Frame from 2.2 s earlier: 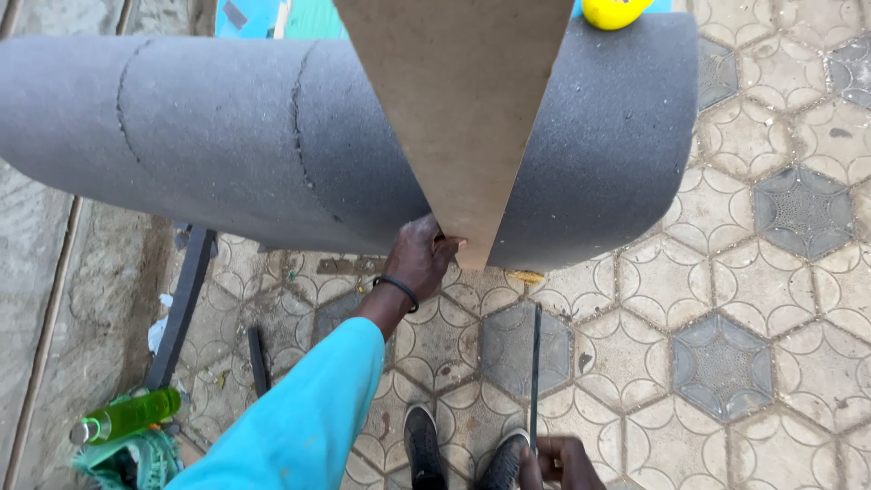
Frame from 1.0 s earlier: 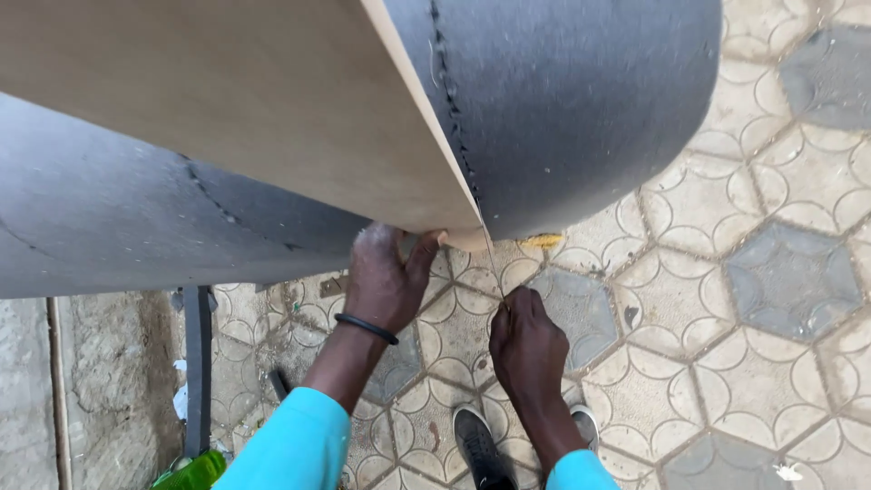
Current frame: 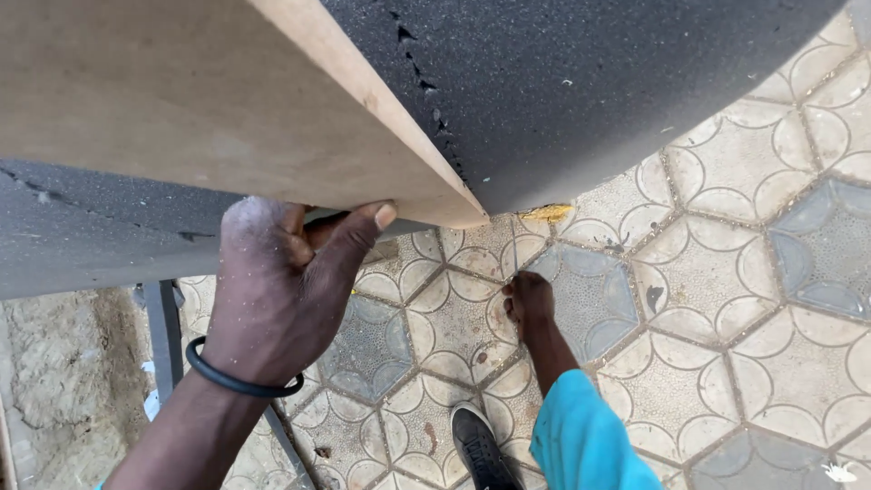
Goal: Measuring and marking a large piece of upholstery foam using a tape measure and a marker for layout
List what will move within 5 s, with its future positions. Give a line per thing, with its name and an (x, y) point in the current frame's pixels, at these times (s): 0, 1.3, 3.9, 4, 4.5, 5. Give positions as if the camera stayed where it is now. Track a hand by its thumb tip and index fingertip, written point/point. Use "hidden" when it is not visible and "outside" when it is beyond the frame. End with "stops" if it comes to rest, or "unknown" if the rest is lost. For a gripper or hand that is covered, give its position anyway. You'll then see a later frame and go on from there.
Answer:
long wooden plank: (231, 102) (394, 133) hidden hidden hidden hidden
thin hacksaw blade: (514, 261) (527, 301) hidden hidden hidden hidden
left hand: (393, 209)/(388, 210) (387, 207)/(377, 161) unknown
right hand: (520, 280)/(514, 283) (530, 325)/(530, 303) unknown

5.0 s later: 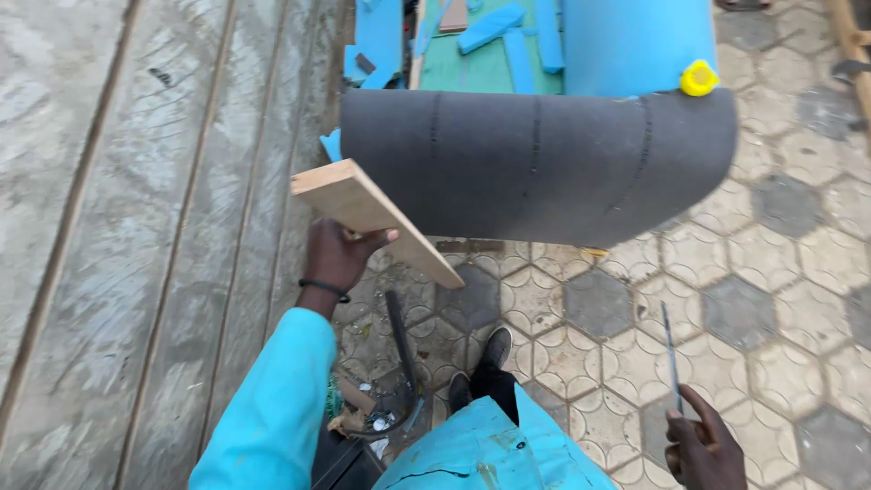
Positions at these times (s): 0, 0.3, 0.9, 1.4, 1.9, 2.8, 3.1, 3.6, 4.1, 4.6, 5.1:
long wooden plank: (372, 214) (378, 176) (374, 128) (399, 116) (405, 108) (401, 103) (403, 102) stops
thin hacksaw blade: (672, 361) (616, 301) (588, 271) (548, 275) (543, 269) (552, 264) (553, 265) (552, 267) (550, 263) (548, 260) (543, 263)
left hand: (396, 236)/(374, 220) (396, 193)/(375, 175) (385, 140)/(373, 133) (405, 131)/(397, 108) (411, 121)/(403, 102) (408, 117)/(399, 99) (411, 116)/(399, 101) (413, 115)/(403, 99) (412, 117)/(402, 101) (411, 117)/(400, 97) (409, 124)/(403, 104)
right hand: (672, 411)/(679, 387) (623, 343)/(626, 324) (585, 313)/(595, 293) (544, 315)/(554, 300) (538, 310)/(546, 294) (548, 303)/(558, 289) (551, 305)/(560, 290) (550, 306)/(559, 293) (547, 303)/(556, 289) (546, 300)/(554, 286) (542, 297)/(550, 285)

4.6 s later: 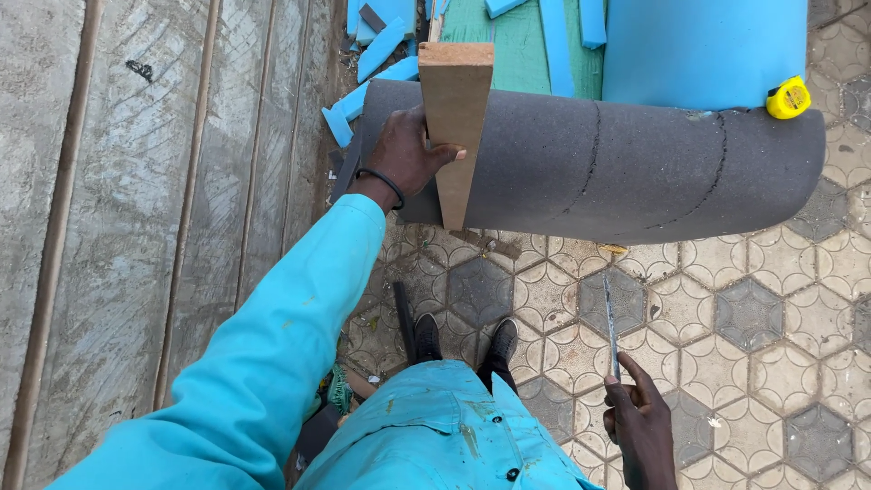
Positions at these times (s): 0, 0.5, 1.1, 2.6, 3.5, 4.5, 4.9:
long wooden plank: (456, 127) (455, 122) (460, 122) (458, 121) (439, 119) (441, 89) (437, 117)
thin hacksaw blade: (611, 327) (604, 326) (596, 314) (568, 278) (479, 277) (499, 243) (480, 240)
left hand: (462, 152)/(448, 124) (456, 154)/(448, 128) (460, 152)/(451, 123) (458, 155)/(453, 121) (451, 167)/(435, 154) (454, 169)/(445, 155) (453, 191)/(445, 186)
right hand: (610, 378)/(615, 354) (604, 372)/(608, 349) (597, 359)/(600, 336) (574, 337)/(575, 337) (477, 324)/(480, 316) (494, 292)/(498, 285) (474, 282)/(478, 281)

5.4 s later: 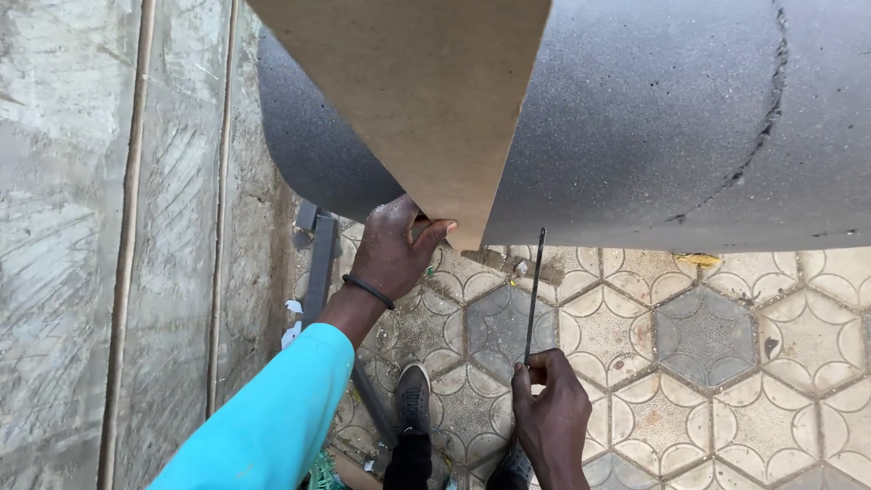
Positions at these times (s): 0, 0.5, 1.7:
long wooden plank: (429, 95) (415, 56) (403, 75)
thin hacksaw blade: (535, 297) (515, 287) (504, 267)
right hand: (521, 370)/(529, 370) (513, 359)/(518, 360) (504, 324)/(505, 330)

